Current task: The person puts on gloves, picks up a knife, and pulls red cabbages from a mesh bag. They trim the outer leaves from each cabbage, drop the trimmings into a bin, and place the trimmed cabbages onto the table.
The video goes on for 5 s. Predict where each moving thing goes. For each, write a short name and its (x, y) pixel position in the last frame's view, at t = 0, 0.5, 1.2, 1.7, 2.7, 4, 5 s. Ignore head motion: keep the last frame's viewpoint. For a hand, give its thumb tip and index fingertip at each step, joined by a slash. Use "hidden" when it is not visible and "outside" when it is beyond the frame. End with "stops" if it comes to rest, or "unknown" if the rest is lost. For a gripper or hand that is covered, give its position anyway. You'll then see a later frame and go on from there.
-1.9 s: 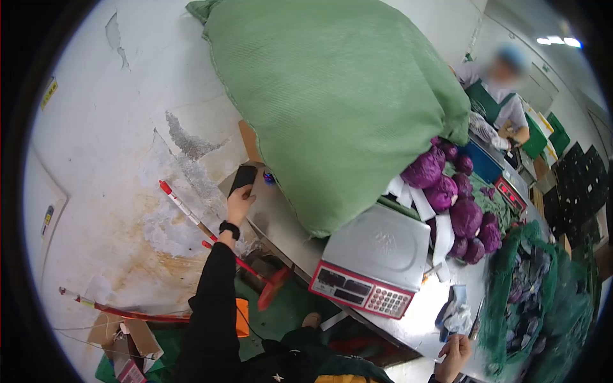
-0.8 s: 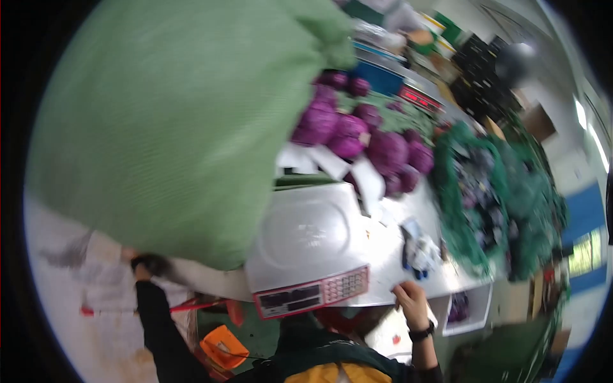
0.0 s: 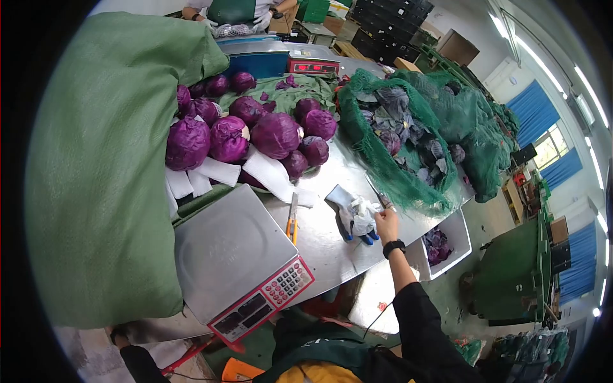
white disposable glove: (365, 212) (383, 201) (438, 292) (447, 299) (448, 321) (458, 331) (474, 341)
left hand: (111, 321)/(105, 318) outside/(133, 374) (442, 297)/(436, 305) (451, 306)/(452, 304) (448, 325)/(455, 319) (462, 328)/(466, 326) (487, 345)/(492, 338)
right hand: (377, 213)/(379, 217) (397, 196)/(394, 199) (474, 283)/(471, 285) (448, 306)/(451, 306) (461, 308)/(460, 302) (467, 310)/(464, 308) (482, 351)/(481, 345)

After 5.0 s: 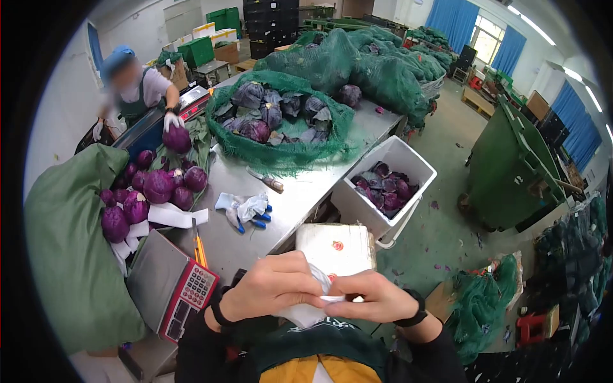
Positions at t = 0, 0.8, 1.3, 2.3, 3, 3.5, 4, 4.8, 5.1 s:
white disposable glove: (310, 299) (291, 271) (339, 224) (313, 252) (303, 263) (302, 243) (253, 253) (200, 274) (235, 254)
stained white disposable glove: (252, 207) (252, 207) (252, 207) (252, 207) (252, 207) (252, 207) (252, 207) (246, 203) (262, 234)
left hand: (319, 303)/(317, 291) (253, 248)/(258, 251) (322, 270)/(319, 270) (311, 254)/(310, 247) (303, 268)/(304, 262) (289, 249)/(300, 246) (242, 228)/(251, 215) (207, 253)/(206, 243) (255, 234)/(253, 223)
right hand: (330, 315)/(332, 304) (293, 355)/(288, 325) (308, 239)/(303, 240) (312, 253)/(322, 257) (305, 256)/(310, 257) (282, 285)/(286, 282) (253, 297)/(257, 296) (251, 197)/(253, 202) (263, 227)/(265, 227)

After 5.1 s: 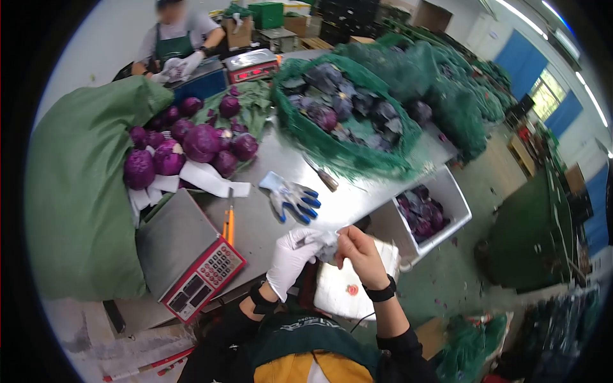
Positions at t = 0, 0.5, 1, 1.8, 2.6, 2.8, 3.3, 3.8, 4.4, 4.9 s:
white disposable glove: (290, 259) (317, 271) hidden hidden hidden hidden hidden hidden hidden hidden
stained white disposable glove: (325, 244) (356, 261) (364, 299) (364, 279) (352, 313) (351, 310) (372, 328) (353, 359) (375, 272) (333, 288)
left hand: (320, 245)/(320, 230) (340, 255)/(344, 249) (342, 295)/(363, 294) (311, 253)/(322, 249) (330, 323)/(323, 319) (332, 329)/(331, 328) (336, 363)/(346, 351) (344, 379)/(369, 369) (347, 284)/(348, 283) (332, 276)/(329, 274)
right hand: (335, 242)/(335, 241) (362, 269)/(372, 258) (364, 279)/(359, 270) (408, 290)/(406, 288) (358, 328)/(362, 316) (368, 320)/(370, 313) (407, 354)/(389, 344) (398, 382)/(389, 382) (347, 288)/(330, 297) (339, 281)/(345, 277)

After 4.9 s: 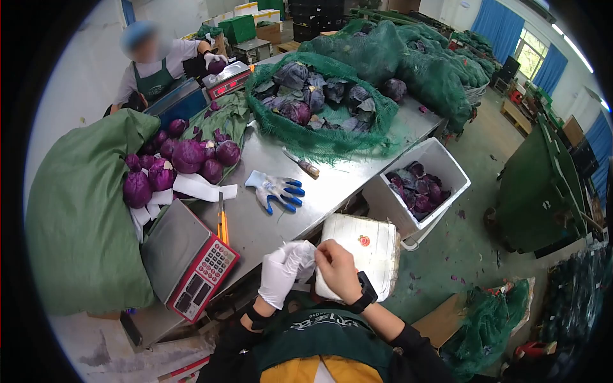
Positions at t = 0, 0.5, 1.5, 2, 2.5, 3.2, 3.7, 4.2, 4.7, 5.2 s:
stained white disposable glove: (306, 260) (322, 253) (328, 260) (325, 248) (341, 245) (354, 262) (345, 258) (362, 262) (350, 248) (357, 231)
left hand: (303, 248)/(303, 249) (315, 249)/(314, 247) (327, 268)/(327, 268) (337, 272)/(334, 272) (354, 291)/(353, 289) (308, 250)/(303, 233) (355, 286)/(356, 283) (343, 269)/(347, 258) (332, 253)/(326, 244) (350, 272)/(343, 254)
right hand: (312, 253)/(319, 250) (322, 258)/(324, 259) (330, 262)/(335, 275) (324, 250)/(320, 233) (349, 210)/(309, 227) (361, 232)/(326, 233) (360, 225)/(321, 228) (377, 220)/(339, 235) (330, 241)/(343, 201) (342, 206)/(332, 208)

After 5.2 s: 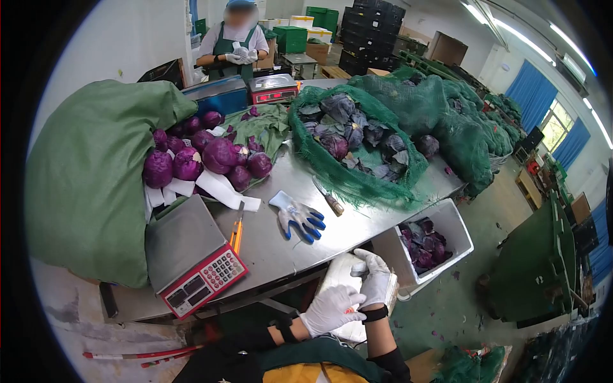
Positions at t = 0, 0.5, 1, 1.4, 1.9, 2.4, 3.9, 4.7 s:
blue and white work glove: (298, 215) (303, 217) (340, 219) (353, 314) (339, 329) (370, 366) hidden hidden
left hand: (364, 316)/(361, 298) (304, 208)/(309, 204) (341, 211)/(341, 209) (343, 301)/(351, 295) (347, 322)/(347, 327) (354, 323)/(355, 314) (289, 313)/(283, 311) unknown
right hand: (368, 255)/(358, 254) (402, 249)/(383, 242) (412, 295)/(395, 291) (401, 346)/(385, 344) (350, 344)/(355, 339) (381, 364)/(377, 364) (324, 363)/(320, 364) unknown

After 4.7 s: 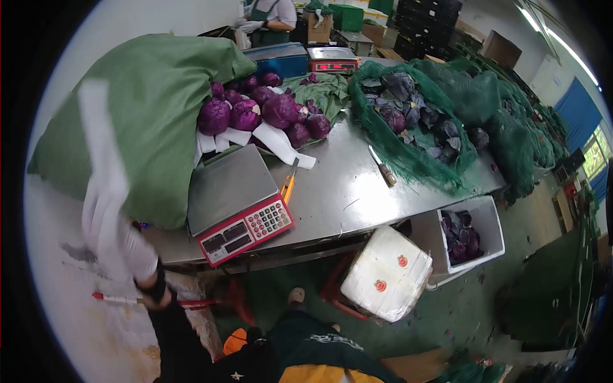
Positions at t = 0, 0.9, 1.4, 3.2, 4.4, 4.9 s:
blue and white work glove: hidden (425, 262) (416, 282) (363, 309) (314, 267) (313, 245)

